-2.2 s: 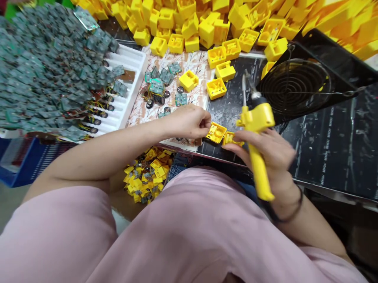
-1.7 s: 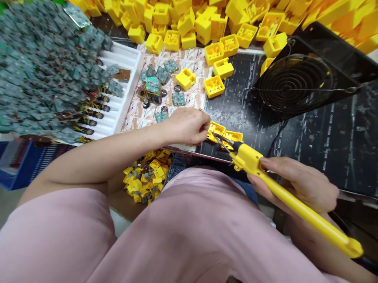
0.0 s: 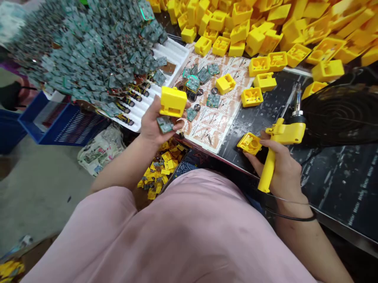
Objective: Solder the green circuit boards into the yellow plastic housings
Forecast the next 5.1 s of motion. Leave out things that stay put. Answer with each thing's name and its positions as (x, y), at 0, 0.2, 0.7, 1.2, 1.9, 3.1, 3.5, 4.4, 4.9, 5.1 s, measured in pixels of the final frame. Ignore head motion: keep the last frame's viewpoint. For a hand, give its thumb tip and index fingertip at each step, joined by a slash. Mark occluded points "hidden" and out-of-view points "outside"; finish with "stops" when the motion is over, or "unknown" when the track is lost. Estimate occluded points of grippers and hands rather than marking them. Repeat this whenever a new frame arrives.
yellow soldering gun: (286, 134) (275, 120) (191, 100) (193, 96) (273, 113) (246, 121) (258, 123) (306, 170) (270, 167) (268, 166)
yellow plastic housing: (173, 102) (159, 103) (136, 141) hidden hidden hidden hidden hidden hidden hidden
yellow plastic housing: (249, 144) (244, 142) (245, 141) (245, 141) (244, 139) (230, 141) stops
green circuit board: (165, 124) (161, 125) (135, 150) hidden hidden hidden hidden hidden hidden hidden
green circuit board: (191, 114) (191, 114) (191, 114) (191, 114) (184, 121) (199, 128) (203, 125) hidden hidden hidden
left hand: (164, 95)/(189, 98) (149, 93)/(184, 98) (125, 131)/(153, 141) (178, 135)/(180, 130) (185, 121)/(184, 121) (195, 133)/(199, 130) (201, 128)/(201, 130) (219, 138)/(217, 140) (224, 136)/(215, 139) (226, 136)/(216, 138)
right hand: (245, 155)/(260, 140) (231, 147)/(240, 132) (190, 121)/(180, 114) (191, 123)/(182, 113) (240, 144)/(247, 125) (226, 150)/(226, 134) (230, 152)/(235, 135) (316, 177)/(341, 160) (266, 181)/(285, 181) (267, 181)/(286, 183)

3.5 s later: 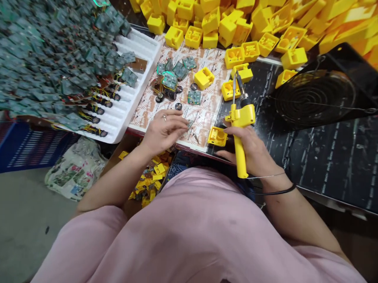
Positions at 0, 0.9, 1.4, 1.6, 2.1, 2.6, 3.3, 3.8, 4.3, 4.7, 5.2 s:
yellow soldering gun: (243, 117) (290, 156) (259, 159) (257, 159) (276, 155) (258, 157) (266, 158) (277, 148) (289, 136) (237, 123) (250, 120)
green circuit board: (188, 125) hidden hidden hidden hidden hidden hidden (200, 133) (202, 136) stops
left hand: (187, 129)/(187, 130) (206, 136)/(205, 139) (211, 134)/(203, 137) (213, 134)/(204, 137) (213, 133)/(203, 136) (212, 134)/(204, 136) (213, 133)/(205, 134) (195, 129)/(193, 124) (208, 137)/(207, 134) (210, 138)/(206, 139) (200, 142)/(199, 117)
right hand: (219, 149)/(223, 132) (299, 162)/(317, 144) (257, 173)/(274, 171) (257, 173)/(275, 173) (275, 166)/(287, 170) (261, 167)/(272, 170) (270, 167)/(284, 172) unknown

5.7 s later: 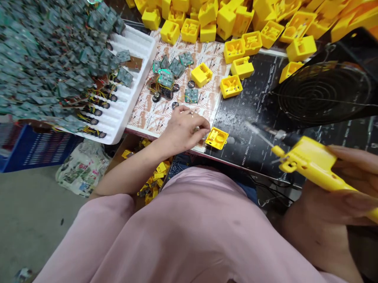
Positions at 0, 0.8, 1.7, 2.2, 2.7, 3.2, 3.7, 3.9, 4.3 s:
yellow soldering gun: (308, 160) (249, 162) (287, 156) (287, 153) (312, 137) (271, 125) (263, 120) (276, 120) (281, 120)
yellow plastic housing: (201, 75) (201, 75) (201, 75) (206, 75) (218, 136) (210, 132) (220, 138) stops
yellow plastic housing: (231, 86) (231, 86) (231, 86) (231, 87) (238, 141) stops
left hand: (207, 129)/(206, 133) (211, 131)/(208, 131) (216, 146)/(227, 133) (221, 93)/(221, 71) (220, 148)/(229, 123) (218, 121)/(210, 110) (217, 144)/(223, 122) (195, 112)/(195, 104) (186, 109)/(184, 110)
right hand: (348, 199)/(338, 147) (245, 173)/(258, 177) (278, 166)/(314, 156) (282, 163)/(318, 156) (270, 159)/(295, 142) (236, 151)/(249, 136) (235, 149)/(242, 132) (236, 151)/(249, 132) (237, 148)/(251, 131)

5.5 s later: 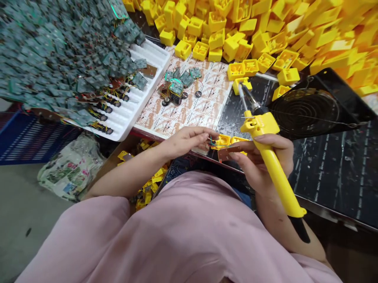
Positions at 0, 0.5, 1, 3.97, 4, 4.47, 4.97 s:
yellow soldering gun: (261, 127) (266, 132) (292, 146) (268, 164) (279, 163) (287, 154) (283, 143)
yellow plastic housing: (221, 142) (221, 142) (221, 142) (221, 142) (221, 142) (222, 143) (184, 159)
green circuit board: (225, 154) (223, 146) hidden hidden hidden hidden hidden
left hand: (212, 138)/(217, 138) (223, 135)/(224, 135) (206, 135)/(209, 135) (211, 143)/(207, 145) (211, 143)/(207, 145) (211, 141)/(209, 140) (191, 162)/(203, 149)
right hand: (231, 156)/(253, 141) (223, 153)/(244, 145) (282, 173)/(315, 139) (278, 175)/(280, 173) (281, 174)/(283, 172) (281, 164)/(313, 150) unknown

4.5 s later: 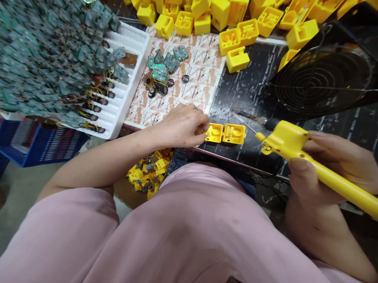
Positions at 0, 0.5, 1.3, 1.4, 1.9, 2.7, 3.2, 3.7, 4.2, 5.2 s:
yellow soldering gun: (287, 141) (282, 128) (274, 110) (268, 108) (262, 124) (243, 117) (226, 118) (243, 115) outside outside
yellow plastic housing: (214, 133) (172, 153) hidden hidden hidden hidden hidden hidden hidden hidden
yellow plastic housing: (234, 134) (234, 134) (234, 134) (234, 134) (234, 134) (227, 135) (227, 134) (227, 133) (249, 136) (249, 136)
green circuit board: (181, 53) (181, 53) (208, 99) (216, 119) (223, 135) (211, 133) (209, 134) (213, 130) stops
left hand: (200, 132)/(199, 130) (178, 156)/(192, 141) (210, 67)/(200, 68) (223, 85)/(208, 89) (200, 135)/(203, 118) (192, 129)/(193, 129) (193, 128)/(195, 128) (200, 108)/(198, 107) (217, 141)/(234, 124) (210, 124)/(224, 117)

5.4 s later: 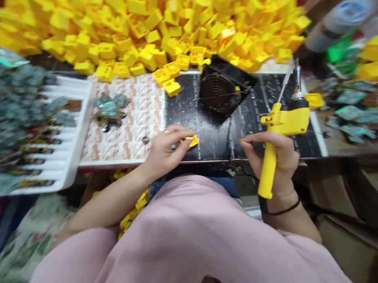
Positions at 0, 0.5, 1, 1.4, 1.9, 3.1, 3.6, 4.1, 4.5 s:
yellow soldering gun: (288, 122) (210, 122) (213, 148) (183, 165) (182, 173) (178, 174) (177, 175) (188, 153) (167, 127)
left hand: (187, 141)/(194, 136) (151, 144)/(152, 141) (157, 146)/(158, 148) (159, 146)/(161, 148) (161, 147)/(161, 149) (163, 148)/(162, 149) (164, 146)/(164, 148) (164, 147)/(164, 148) (150, 149)/(154, 142)
right hand: (242, 144)/(253, 136) (192, 146)/(188, 140) (211, 173)/(214, 139) (191, 177)/(182, 159) (188, 185)/(181, 185) (187, 188)/(176, 188) (183, 190)/(175, 188) (187, 178)/(179, 154) (170, 151)/(163, 143)

